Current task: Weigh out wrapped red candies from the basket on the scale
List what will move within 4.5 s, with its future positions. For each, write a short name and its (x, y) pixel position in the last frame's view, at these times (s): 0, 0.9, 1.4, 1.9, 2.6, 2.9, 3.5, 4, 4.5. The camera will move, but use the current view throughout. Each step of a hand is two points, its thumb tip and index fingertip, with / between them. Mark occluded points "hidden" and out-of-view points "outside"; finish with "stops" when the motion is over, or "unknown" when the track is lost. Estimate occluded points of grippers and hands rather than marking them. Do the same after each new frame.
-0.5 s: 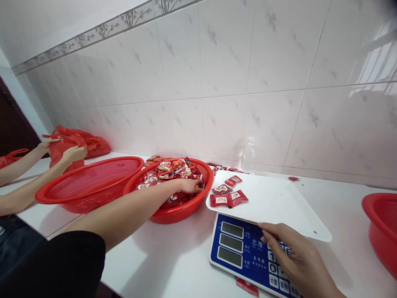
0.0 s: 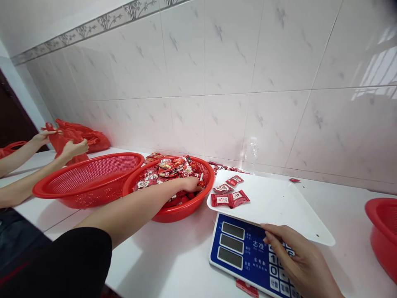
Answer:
bright red wrapped candy: (200, 182) (220, 165) (239, 181) (256, 201) stops
red wrapped candy: hidden hidden hidden hidden hidden (203, 173) (234, 181) stops
left hand: (203, 190)/(197, 191) (226, 171)/(220, 175) (247, 184)/(240, 176) (247, 176)/(246, 173) (202, 190)/(206, 187) (203, 171)/(202, 174) (222, 166)/(221, 170) (204, 183)/(203, 181) (199, 174)/(195, 174)

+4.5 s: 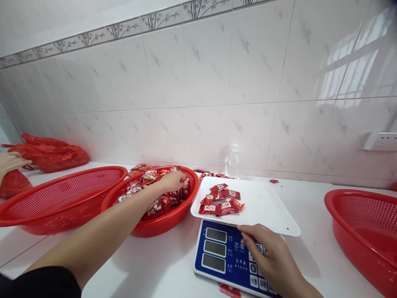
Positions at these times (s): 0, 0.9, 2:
dark red wrapped candy: (185, 182) (247, 234) (216, 203)
left hand: (185, 185)/(180, 185) (244, 232)/(237, 224) unknown
right hand: (246, 237)/(238, 230) (251, 249)/(244, 246) (214, 211)/(213, 208)

